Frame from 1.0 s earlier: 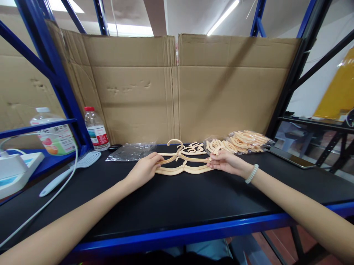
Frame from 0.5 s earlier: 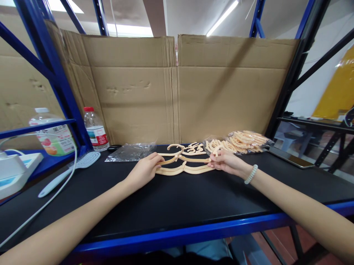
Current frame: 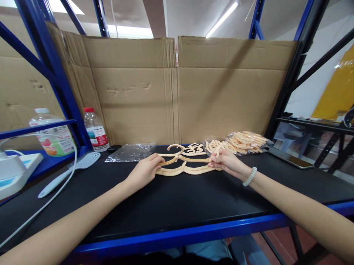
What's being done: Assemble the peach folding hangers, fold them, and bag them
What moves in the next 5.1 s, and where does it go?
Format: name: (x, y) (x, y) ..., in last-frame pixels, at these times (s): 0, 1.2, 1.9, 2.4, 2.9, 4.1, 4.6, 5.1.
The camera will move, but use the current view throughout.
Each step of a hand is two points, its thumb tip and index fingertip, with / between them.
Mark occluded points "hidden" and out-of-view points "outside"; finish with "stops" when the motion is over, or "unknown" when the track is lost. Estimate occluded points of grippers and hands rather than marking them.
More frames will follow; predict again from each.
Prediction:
peach folding hanger: (179, 155) (177, 152) (184, 165) stops
left hand: (159, 165)/(163, 166) (160, 167)/(161, 165) (157, 176)/(158, 177) (157, 177)/(159, 178) (159, 177)/(161, 177) (155, 160)/(154, 163) (154, 157)/(154, 159) (153, 158)/(154, 160)
right hand: (209, 158)/(214, 158) (214, 147)/(215, 149) (226, 162)/(225, 162) (225, 167)/(225, 166) (221, 157)/(223, 159) (225, 142)/(226, 144) stops

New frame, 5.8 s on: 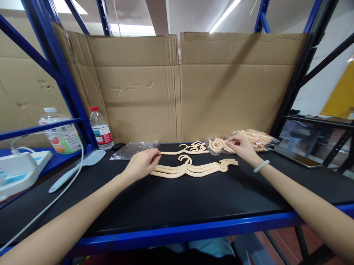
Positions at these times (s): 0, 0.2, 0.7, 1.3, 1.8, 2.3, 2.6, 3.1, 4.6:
left hand: (158, 157)/(159, 159) (159, 157)/(160, 159) (159, 158)/(160, 160) (160, 158)/(161, 160) (163, 159)/(165, 160) (171, 152)/(176, 150) (172, 153)/(176, 151) (173, 152)/(175, 154) (168, 161)/(171, 159)
right hand: (225, 142)/(227, 145) (225, 142)/(227, 145) (225, 142)/(226, 145) (224, 143)/(224, 146) (219, 144)/(220, 147) (208, 145)/(204, 147) (204, 148)/(202, 148) (202, 148)/(201, 149) (215, 153)/(215, 145)

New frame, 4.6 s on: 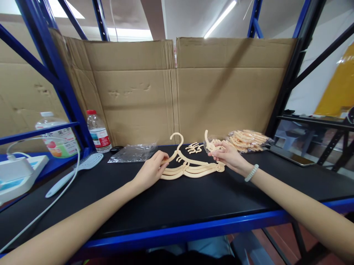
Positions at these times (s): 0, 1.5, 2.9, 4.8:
peach folding hanger: (178, 152) (179, 157) (183, 165) (185, 161)
left hand: (166, 163)/(169, 161) (168, 164)/(172, 162) (166, 171)/(167, 171) (169, 168)/(173, 160)
right hand: (212, 154)/(213, 147) (209, 158)/(214, 159) (226, 158)/(224, 156) unknown

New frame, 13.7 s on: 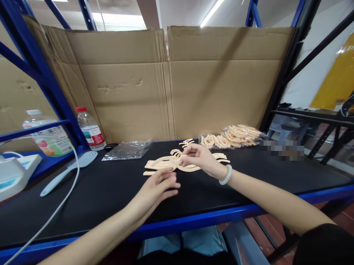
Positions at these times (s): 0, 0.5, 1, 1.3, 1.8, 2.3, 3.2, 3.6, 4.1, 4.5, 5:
peach folding hanger: (178, 158) (180, 160) (184, 153) (191, 146) (195, 147) (196, 149) (194, 152) (191, 154) (189, 148) (189, 148) (182, 166)
left hand: (177, 178)/(176, 171) (157, 144)/(155, 147) (155, 158)/(151, 155) (155, 158)/(154, 158) (158, 163)/(156, 163) (156, 164)/(154, 165) (158, 166)/(153, 167) (157, 167)/(149, 166) (156, 162)/(149, 162) (167, 183)/(168, 185) (166, 178)/(168, 180)
right hand: (181, 159)/(185, 157) (186, 169)/(187, 167) (192, 162)/(196, 162) (196, 155)/(197, 157) (198, 152)/(197, 154) (196, 154)/(195, 157) (196, 156)/(192, 158) (194, 159)/(191, 162) (195, 156)/(192, 151) (195, 156)/(191, 151) (192, 172)/(191, 172)

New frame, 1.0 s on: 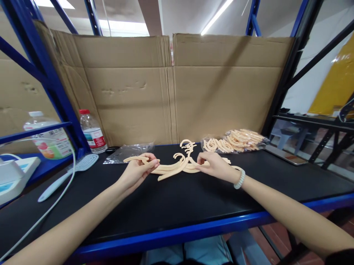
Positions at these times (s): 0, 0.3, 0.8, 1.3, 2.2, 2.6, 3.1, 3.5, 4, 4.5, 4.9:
peach folding hanger: (180, 163) (180, 163) (180, 163) (180, 163) (180, 163) (180, 163) (180, 163) (180, 163) (181, 162) (181, 154) (183, 150)
peach folding hanger: (189, 158) (196, 151) (200, 151) (201, 154) (199, 157) (197, 158) (195, 152) (194, 152) (186, 171) (185, 161) (185, 158)
peach folding hanger: (180, 166) (180, 166) (180, 166) (180, 166) (180, 166) (180, 166) (180, 166) (180, 166) (180, 165) (180, 156) (183, 152)
peach folding hanger: (180, 170) (180, 170) (180, 170) (180, 170) (180, 170) (180, 170) (180, 170) (180, 170) (180, 169) (180, 158) (182, 154)
left hand: (160, 162)/(155, 159) (160, 162)/(159, 163) (163, 167)/(161, 167) (162, 168)/(159, 169) (163, 171)/(157, 171) (161, 172)/(154, 170) (160, 166)/(154, 166) (172, 189)/(173, 191) (170, 183)/(172, 185) (172, 173)/(177, 172) (172, 167)/(176, 168)
right hand: (197, 167)/(201, 167) (201, 160)/(202, 162) (203, 157)/(202, 159) (202, 159)/(200, 162) (202, 161)/(198, 163) (200, 164)/(197, 167) (201, 161)/(197, 156) (200, 160)/(196, 155) (196, 177)/(196, 177) (192, 165)/(192, 165) (193, 163)/(194, 162)

